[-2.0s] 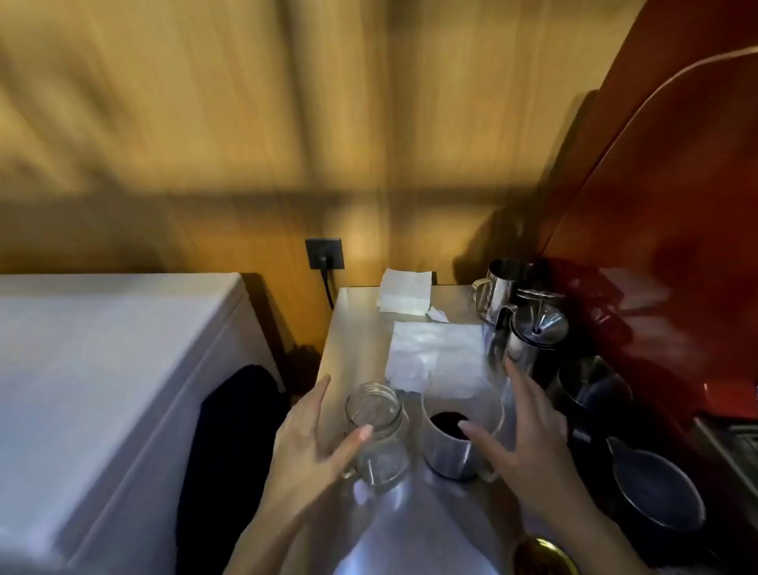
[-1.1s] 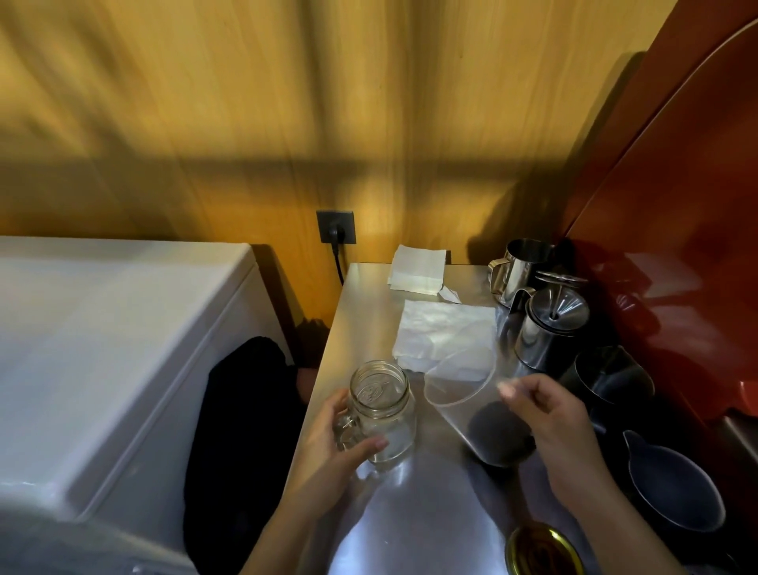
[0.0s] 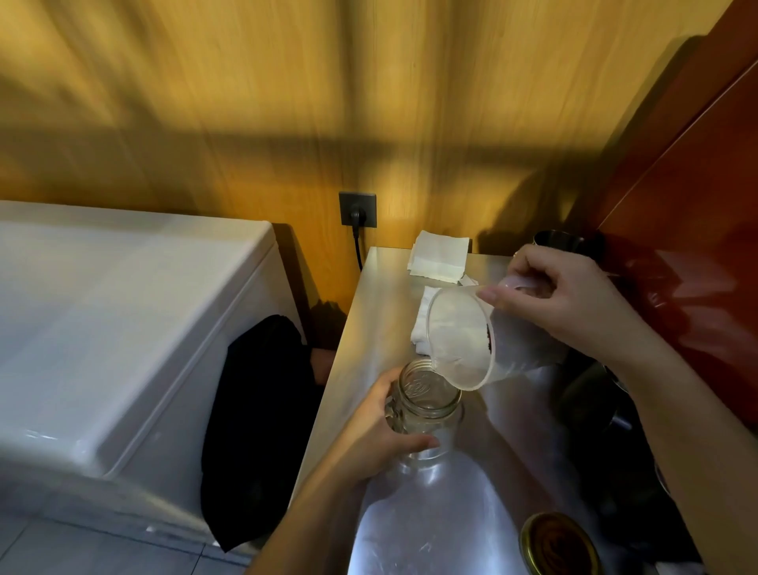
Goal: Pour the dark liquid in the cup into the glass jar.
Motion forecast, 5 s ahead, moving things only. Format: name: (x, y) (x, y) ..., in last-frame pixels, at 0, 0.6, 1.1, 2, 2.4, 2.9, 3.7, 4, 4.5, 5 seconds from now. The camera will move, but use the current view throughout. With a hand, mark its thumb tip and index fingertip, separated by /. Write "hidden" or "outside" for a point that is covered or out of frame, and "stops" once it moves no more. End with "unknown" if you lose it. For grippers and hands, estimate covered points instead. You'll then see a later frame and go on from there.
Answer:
clear plastic measuring cup: (491, 338) (468, 340) (456, 343) (448, 340) (446, 341) (445, 340) (444, 336) (445, 334) (441, 336) (437, 334)
right hand: (483, 293)/(507, 294) (438, 307)/(441, 293) (419, 329)/(427, 309) (414, 344)/(420, 321) (410, 351)/(418, 328) (411, 354)/(421, 332) (426, 341)/(425, 326) (416, 348)/(423, 331) (416, 354)/(420, 334) (407, 356)/(419, 334)

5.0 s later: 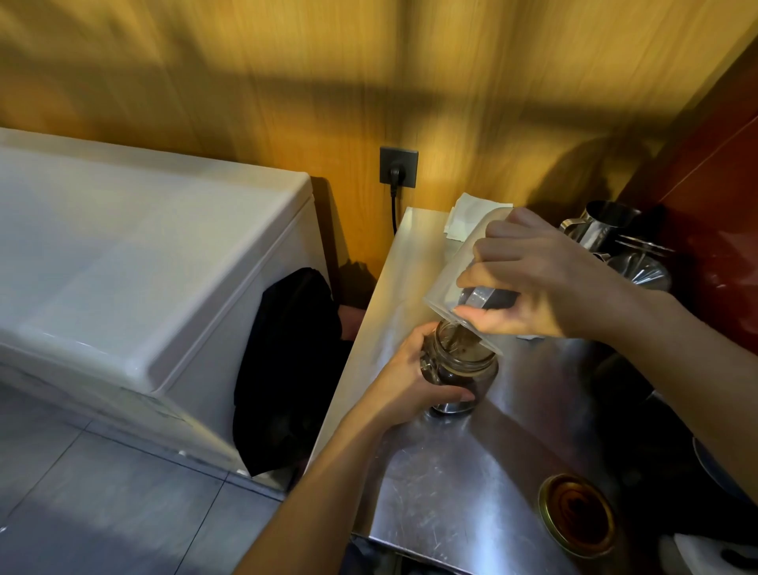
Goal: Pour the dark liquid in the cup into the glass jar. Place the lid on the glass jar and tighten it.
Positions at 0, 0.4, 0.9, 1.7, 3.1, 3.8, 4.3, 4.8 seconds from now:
clear plastic measuring cup: (486, 285) (485, 286) (486, 288) (487, 286) (503, 282) (555, 297) (544, 349) (559, 344)
right hand: (452, 304)/(466, 284) (453, 310)/(462, 286) (451, 313)/(463, 293) (459, 322)/(471, 311) (481, 329)/(484, 309) (608, 285)/(606, 315) (595, 352)/(581, 360) (535, 471)/(602, 416)

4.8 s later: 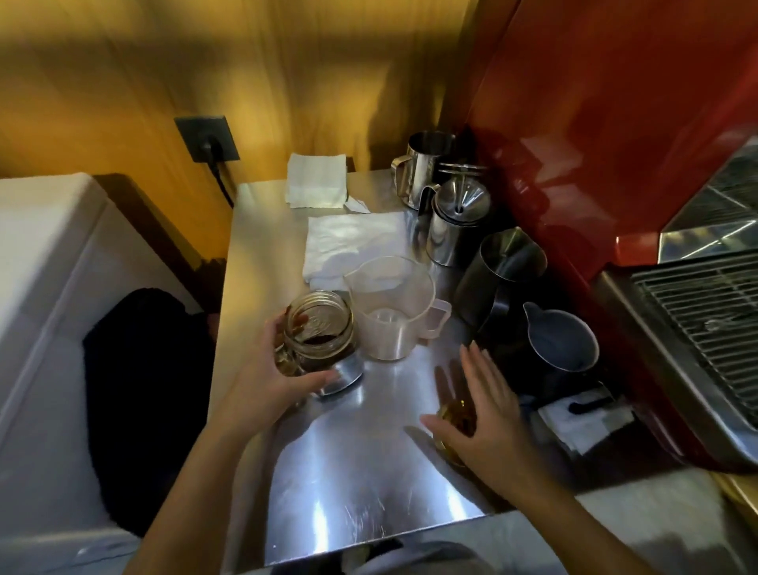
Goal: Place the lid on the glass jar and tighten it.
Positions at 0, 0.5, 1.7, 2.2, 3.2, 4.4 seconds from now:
gold metal jar lid: (459, 430) (454, 428) (310, 326) (310, 326) (308, 322) (315, 337)
glass jar with handle: (322, 343) (323, 344) (327, 357) (324, 361) (325, 357) (331, 369)
left hand: (338, 382)/(304, 310) (339, 384)/(308, 313) (340, 381)/(308, 312) (343, 377)/(316, 309) (336, 375)/(308, 305) (341, 387)/(324, 316)
right hand: (421, 418)/(462, 343) (424, 444)/(436, 382) (295, 364)/(276, 305) (310, 360)/(280, 306) (294, 356)/(275, 288) (308, 373)/(303, 321)

